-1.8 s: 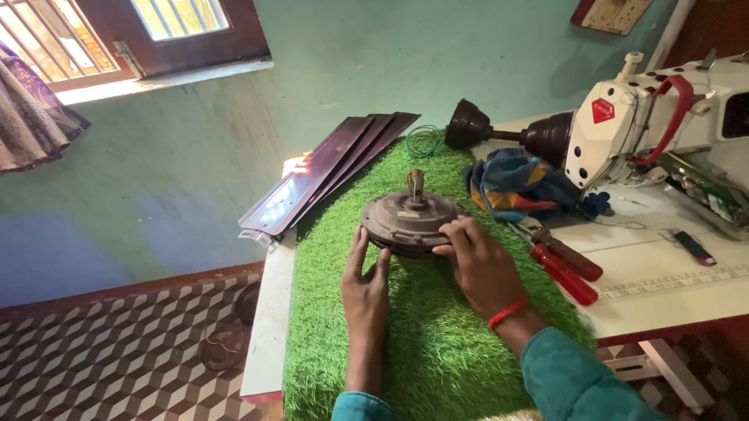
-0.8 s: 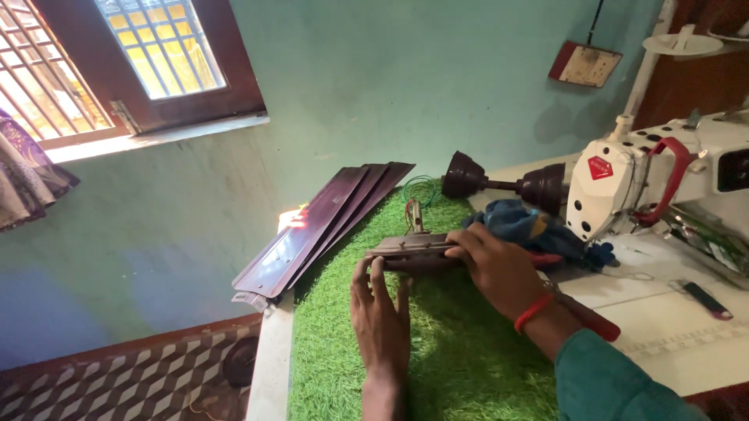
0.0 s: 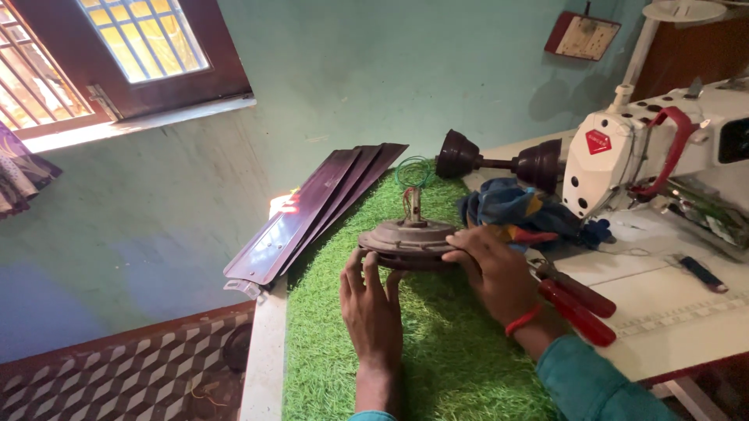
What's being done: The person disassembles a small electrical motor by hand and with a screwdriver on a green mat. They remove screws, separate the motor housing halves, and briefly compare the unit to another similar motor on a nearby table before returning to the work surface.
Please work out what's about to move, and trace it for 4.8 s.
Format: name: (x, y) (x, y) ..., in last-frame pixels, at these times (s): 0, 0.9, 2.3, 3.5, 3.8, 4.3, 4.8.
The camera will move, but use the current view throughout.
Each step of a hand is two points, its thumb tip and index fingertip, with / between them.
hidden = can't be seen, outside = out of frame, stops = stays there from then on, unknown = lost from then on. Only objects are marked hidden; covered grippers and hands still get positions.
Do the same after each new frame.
left hand: (400, 271)/(373, 253) (399, 277)/(377, 265) (393, 282)/(378, 270) (394, 286)/(362, 266) (390, 289)/(364, 262) stops
right hand: (446, 256)/(451, 237) (450, 267)/(455, 252) (422, 273)/(424, 261) (417, 287)/(425, 254) (419, 286)/(417, 258) (414, 291)/(423, 256) (417, 286)/(424, 250)

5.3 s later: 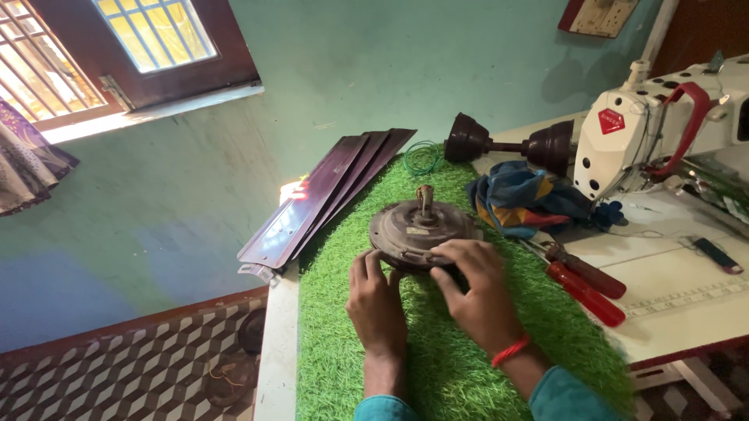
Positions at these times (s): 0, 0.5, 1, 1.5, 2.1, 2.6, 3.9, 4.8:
left hand: (400, 268)/(379, 255) (401, 266)/(389, 263) (400, 266)/(388, 259) (405, 271)/(367, 245) (402, 267)/(379, 251) (405, 265)/(386, 250) (407, 267)/(391, 260) (409, 268)/(391, 263)
right hand: (431, 270)/(435, 247) (416, 270)/(420, 255) (421, 268)/(424, 253) (433, 263)/(438, 249) (435, 259)/(440, 244) (451, 254)/(454, 245) (398, 254)/(404, 247) (401, 255)/(408, 249)

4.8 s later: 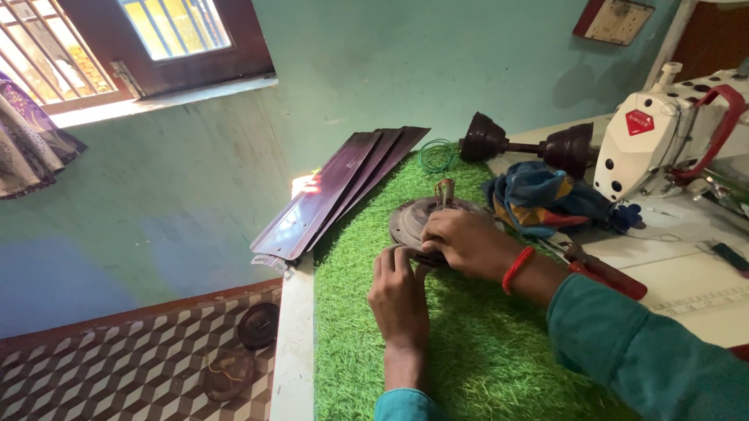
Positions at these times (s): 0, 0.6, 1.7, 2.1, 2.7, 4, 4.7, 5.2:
left hand: (428, 261)/(411, 256) (425, 265)/(408, 254) (398, 254)/(389, 246) (392, 256)/(390, 246) (404, 249)/(390, 245) (402, 256)/(386, 248) (391, 256)/(380, 249) (383, 256)/(379, 253)
right hand: (422, 247)/(428, 242) (431, 251)/(431, 243) (418, 267)/(416, 260) (417, 266)/(415, 258) (526, 227)/(523, 219) (501, 246)/(503, 233) (505, 246)/(501, 230) (506, 240)/(501, 233)

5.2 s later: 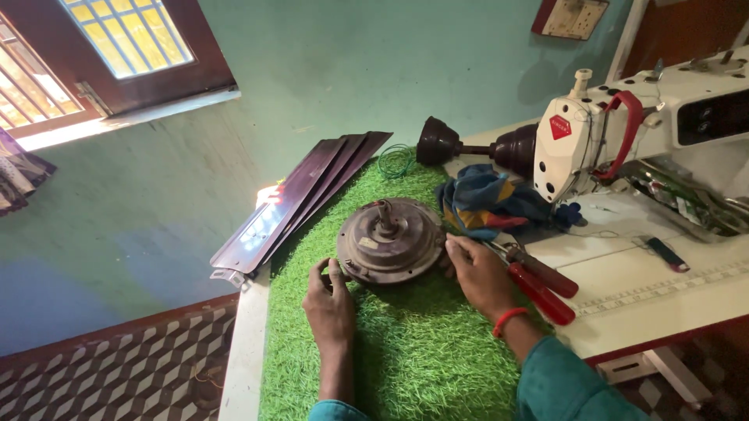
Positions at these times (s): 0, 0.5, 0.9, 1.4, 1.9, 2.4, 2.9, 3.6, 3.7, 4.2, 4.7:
left hand: (332, 263)/(332, 261) (344, 262)/(329, 257) (346, 255)/(336, 270) (351, 261)/(337, 256) (350, 262)/(336, 256) (355, 264)/(335, 256) (355, 263)/(336, 256) (354, 261)/(336, 253) (348, 260)/(335, 254) (334, 232)/(339, 271) (338, 224)/(338, 251)
right hand: (447, 243)/(447, 236) (445, 241)/(450, 226) (442, 247)/(437, 242) (444, 247)/(451, 228) (439, 250)/(448, 243) (437, 251)/(450, 245) (437, 250)/(449, 245) (436, 249)/(449, 245) (437, 241)/(452, 240) (427, 222)/(443, 242) (400, 207)/(421, 216)

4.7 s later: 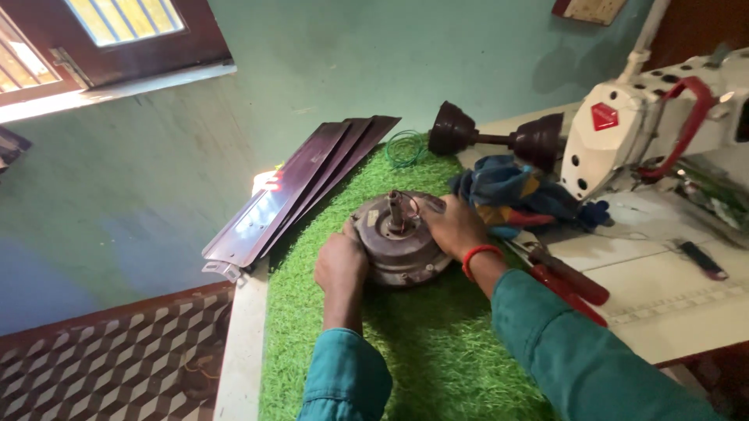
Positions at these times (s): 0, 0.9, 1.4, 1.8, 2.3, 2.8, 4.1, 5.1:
left hand: (349, 221)/(347, 249) (373, 217)/(357, 239) (370, 225)/(360, 237) (340, 231)/(358, 230) (354, 253)/(353, 238) (383, 258)/(347, 239) (347, 254)/(346, 238) (349, 256)/(346, 243)
right hand: (417, 205)/(437, 214) (417, 211)/(434, 217) (420, 214)/(439, 221) (444, 214)/(451, 198) (453, 228)/(459, 207) (438, 244)/(461, 203) (443, 235)/(455, 205) (438, 246)/(456, 206)

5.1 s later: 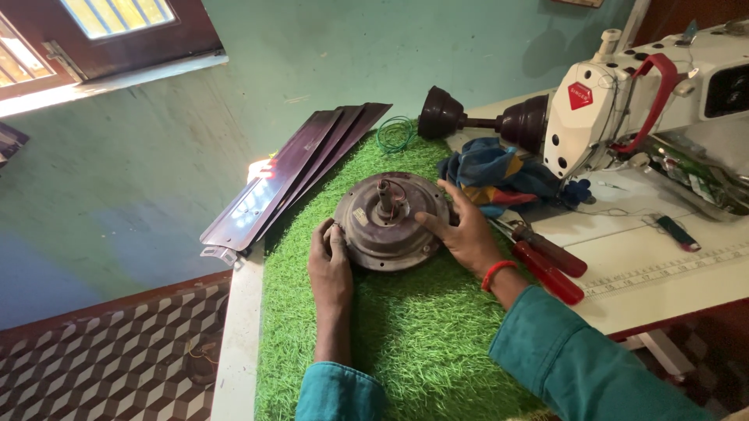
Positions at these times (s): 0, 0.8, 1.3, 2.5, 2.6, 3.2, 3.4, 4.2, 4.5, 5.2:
left hand: (335, 231)/(333, 219) (347, 232)/(342, 221) (346, 229)/(341, 223) (329, 242)/(333, 230) (330, 245)/(332, 229) (330, 247)/(332, 228) (330, 243)/(330, 228) (325, 245)/(339, 241) (330, 236)/(331, 233) (349, 234)/(332, 227)
right hand: (419, 218)/(438, 182) (413, 223)/(434, 185) (419, 214)/(440, 190) (442, 220)/(444, 212) (443, 221)/(443, 216) (445, 227)/(443, 220) (446, 226)/(442, 225) (445, 220)/(445, 211) (443, 224)/(441, 218) (440, 225)/(444, 222)

